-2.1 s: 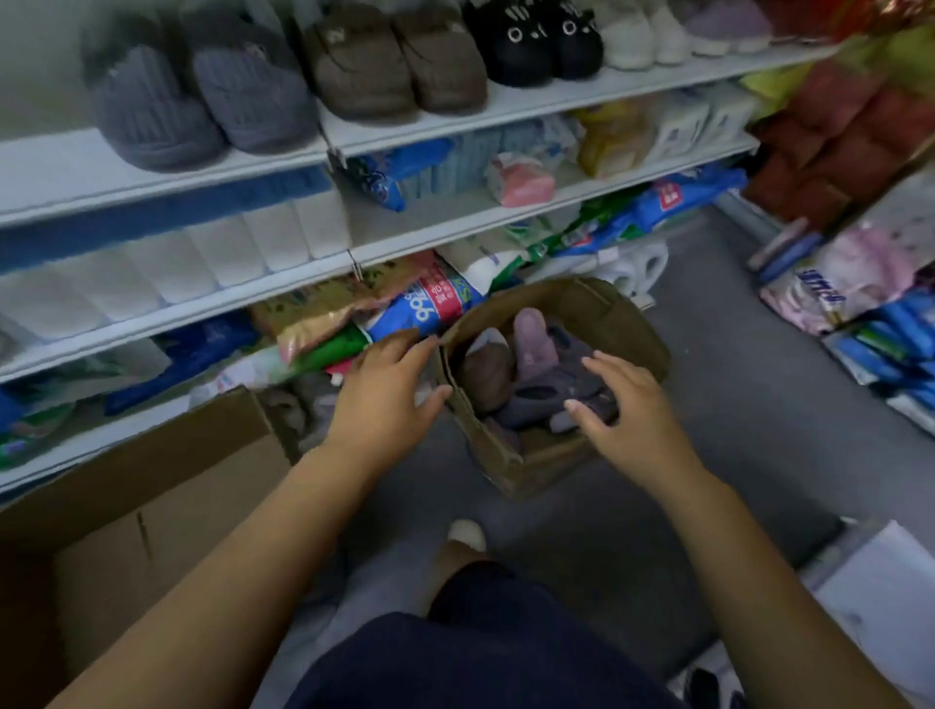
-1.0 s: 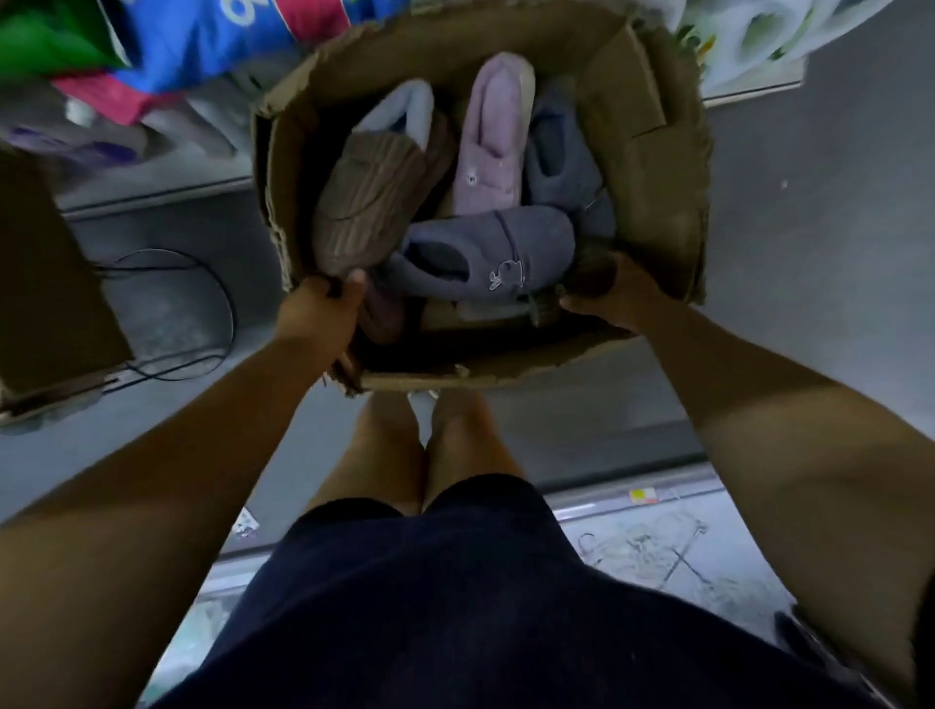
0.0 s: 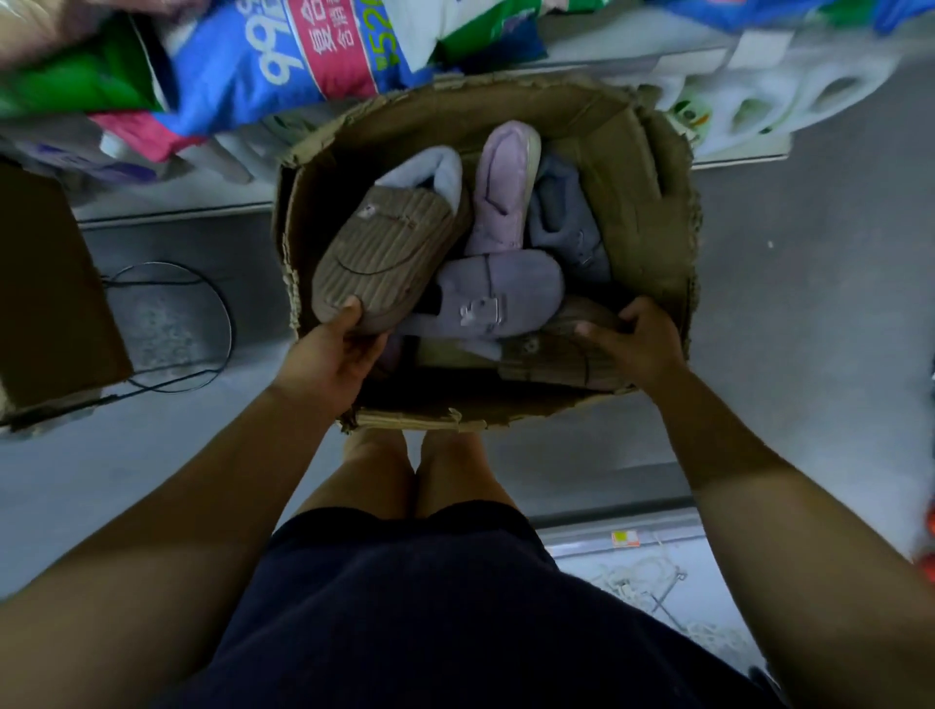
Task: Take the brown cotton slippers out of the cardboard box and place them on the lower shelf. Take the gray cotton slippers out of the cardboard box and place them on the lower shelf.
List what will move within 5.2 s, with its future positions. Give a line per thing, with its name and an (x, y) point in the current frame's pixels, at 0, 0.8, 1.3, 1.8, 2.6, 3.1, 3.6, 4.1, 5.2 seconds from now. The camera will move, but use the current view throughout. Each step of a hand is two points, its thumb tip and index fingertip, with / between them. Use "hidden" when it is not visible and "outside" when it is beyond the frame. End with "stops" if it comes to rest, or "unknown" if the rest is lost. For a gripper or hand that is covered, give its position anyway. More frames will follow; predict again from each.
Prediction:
brown ribbed slipper: (392, 241) (187, 219) outside outside outside outside outside outside outside
brown ribbed slipper: (562, 348) (497, 347) outside hidden hidden hidden hidden hidden hidden
left hand: (361, 301)/(362, 303) (100, 454)/(81, 385) outside unknown
right hand: (578, 325)/(616, 323) (582, 414)/(573, 416) outside unknown

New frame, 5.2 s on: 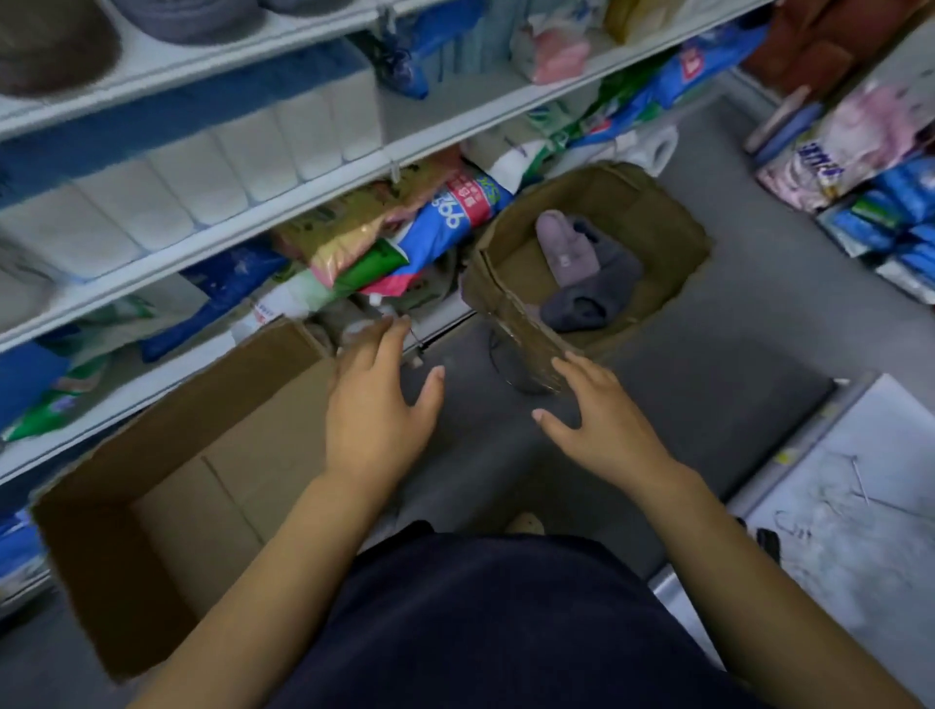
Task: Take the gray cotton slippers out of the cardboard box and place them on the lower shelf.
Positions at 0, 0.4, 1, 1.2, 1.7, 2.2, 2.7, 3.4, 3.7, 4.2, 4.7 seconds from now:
gray plush slipper: (587, 303) (587, 303) (587, 303) (587, 303) (584, 296) (591, 304) (607, 276) (676, 248) (687, 352) (649, 529) (415, 688)
gray plush slipper: (614, 259) (614, 259) (614, 259) (614, 259) (584, 231) (588, 243) (607, 222) (631, 193) (634, 275) (518, 449) (302, 587)
left hand: (438, 369)/(405, 322) (587, 327)/(552, 292) (580, 258)/(556, 258) (578, 276)/(560, 289) (564, 300)/(545, 318) (567, 303)/(542, 316) (566, 281)/(563, 290) (596, 263)/(602, 275) (592, 357)/(588, 376) (691, 573)/(593, 528) outside/(399, 679)
right hand: (536, 406)/(553, 352) (696, 362)/(709, 323) (670, 254)/(676, 244) (655, 249)/(655, 243) (603, 253)/(591, 240) (602, 260)/(605, 256) (621, 239)/(629, 232) (651, 200)/(657, 206) (685, 283)/(654, 308) (579, 426)/(527, 442) (362, 535)/(345, 552)

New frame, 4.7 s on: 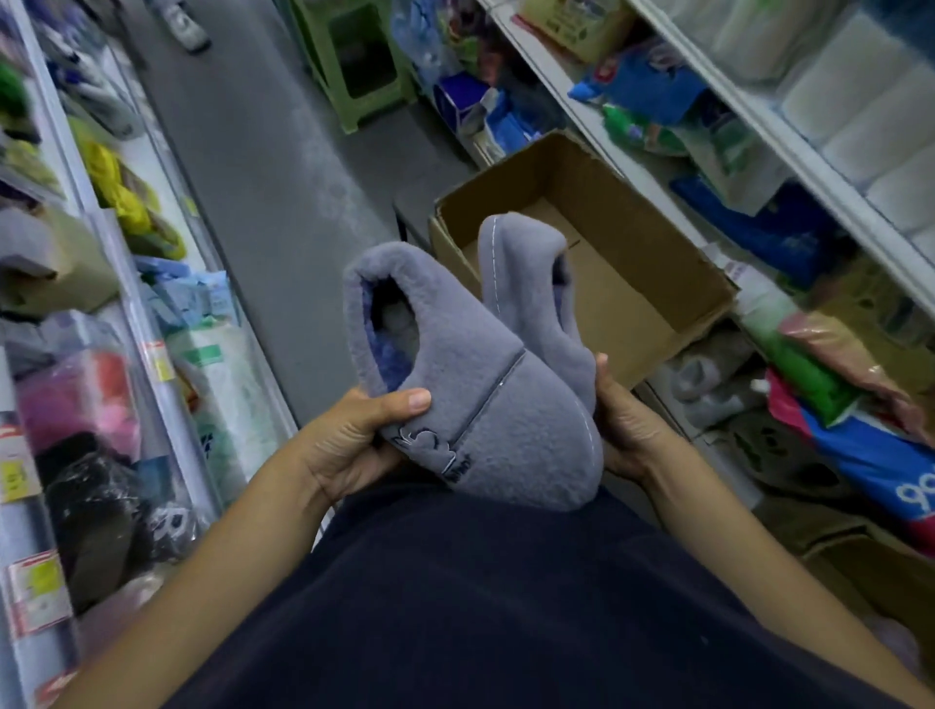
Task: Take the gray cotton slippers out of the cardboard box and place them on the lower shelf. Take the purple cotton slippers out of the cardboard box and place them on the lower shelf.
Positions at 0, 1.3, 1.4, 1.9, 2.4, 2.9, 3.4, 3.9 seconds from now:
gray plush slipper: (470, 383) outside outside outside outside outside outside outside
gray plush slipper: (535, 300) outside outside outside outside outside outside outside
left hand: (431, 424)/(458, 377) outside outside outside outside outside outside outside
right hand: (580, 348)/(535, 343) outside outside outside outside outside outside outside

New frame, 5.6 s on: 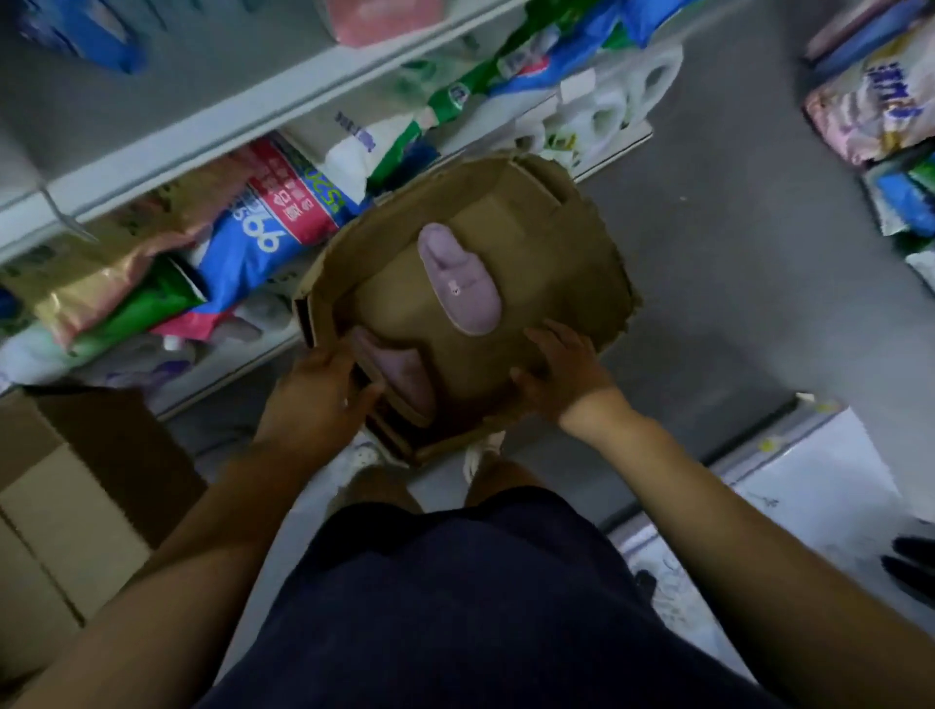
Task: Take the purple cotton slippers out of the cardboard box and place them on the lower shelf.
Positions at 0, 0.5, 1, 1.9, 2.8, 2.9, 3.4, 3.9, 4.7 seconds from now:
purple ribbed slipper: (392, 374) (397, 364) (399, 354) (449, 336) (382, 359) (358, 377) outside outside hidden
purple ribbed slipper: (459, 278) (459, 282) (460, 286) (522, 306) (464, 310) (445, 309) (216, 469) outside outside
left hand: (383, 388)/(357, 362) (417, 355)/(384, 329) (400, 359)/(388, 364) (465, 340)/(427, 367) (414, 380)/(391, 370) (397, 397)/(362, 395) outside outside unknown

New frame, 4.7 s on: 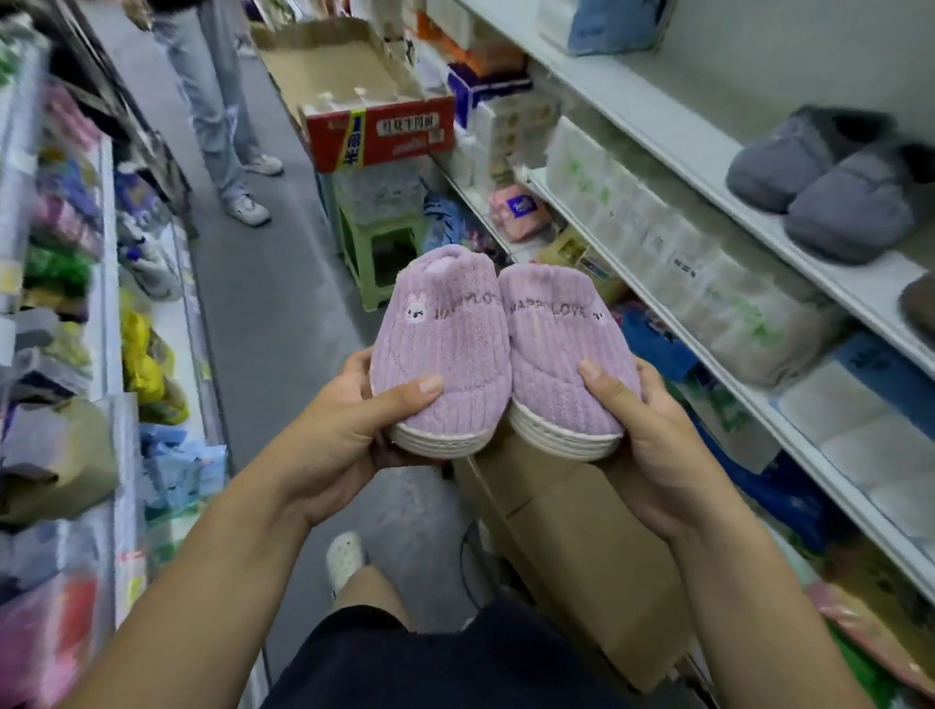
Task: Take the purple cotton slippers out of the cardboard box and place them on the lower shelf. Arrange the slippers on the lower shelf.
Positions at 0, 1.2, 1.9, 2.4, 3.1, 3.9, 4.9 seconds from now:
gray plush slipper: (801, 158) (801, 158) (801, 158) (801, 158) (801, 154) (753, 124) (748, 123)
gray plush slipper: (865, 202) (865, 202) (865, 202) (865, 202) (871, 198) (814, 169) (801, 172)
purple ribbed slipper: (441, 354) (587, 73) (662, 76) (652, 68) stops
purple ribbed slipper: (567, 361) (654, 121) (701, 101) (686, 95) stops
left hand: (432, 388)/(421, 345) (569, 69)/(572, 57) (630, 88)/(641, 70) (618, 85)/(627, 63) (733, 177)/(783, 148) (696, 157)/(739, 117) (918, 300)/(933, 269)
right hand: (584, 370)/(587, 342) (641, 102)/(669, 105) (664, 93)/(711, 106) (654, 80)/(702, 102) (797, 174)/(863, 228) (747, 158)/(813, 183) outside

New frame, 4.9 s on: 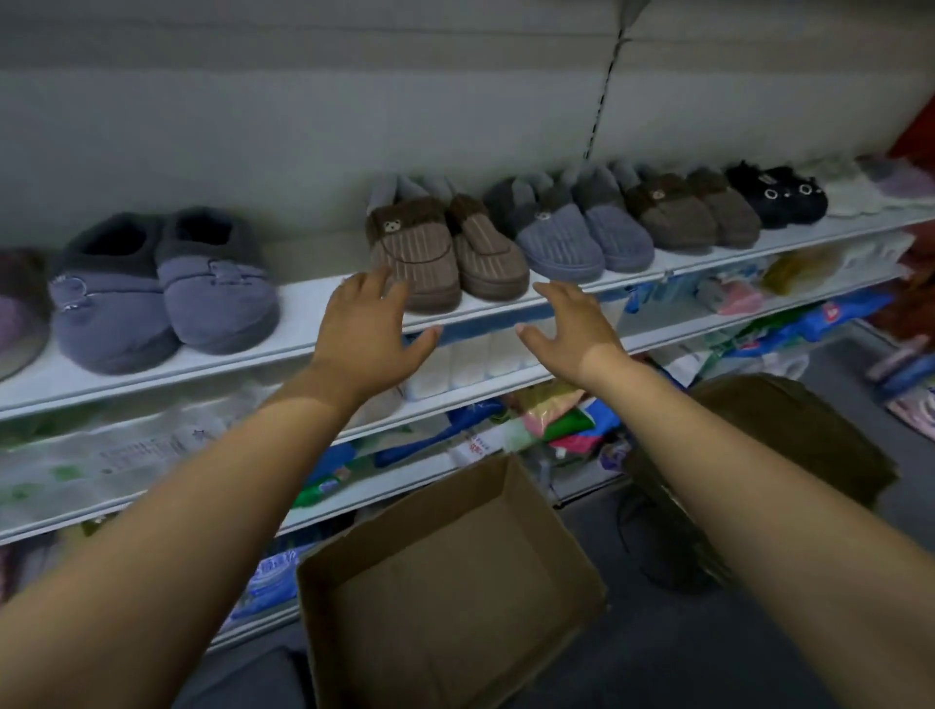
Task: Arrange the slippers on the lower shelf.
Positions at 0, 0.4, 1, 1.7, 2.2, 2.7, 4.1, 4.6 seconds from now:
brown ribbed slipper: (413, 246) (414, 251) (354, 253) (371, 257) (371, 257) (371, 257) hidden hidden
brown ribbed slipper: (482, 244) (476, 238) (419, 250) (389, 263) (389, 263) (389, 263) (389, 263) hidden
blue-gray ribbed slipper: (548, 228) (548, 228) (548, 228) (574, 223) (585, 223) (588, 217) (814, 162) (814, 162)
brown slipper with bear logo: (668, 209) (668, 209) (668, 209) (668, 209) (668, 209) (668, 209) (688, 203) (701, 199)
brown slipper with bear logo: (723, 208) (723, 208) (723, 208) (723, 208) (723, 208) (723, 208) (736, 197) (742, 183)
left hand: (435, 329)/(400, 296) (466, 297)/(429, 258) (393, 312)/(361, 282) (611, 267)/(577, 223) (596, 273)/(566, 228) (586, 276)/(547, 230) (714, 251)/(669, 221) (796, 222)/(765, 193)
right hand: (521, 325)/(539, 283) (483, 283)/(498, 240) (426, 291)/(442, 244) (621, 249)/(632, 222) (627, 252)/(625, 224) (614, 270)/(613, 225) (728, 237)/(738, 200) (819, 217)/(826, 206)

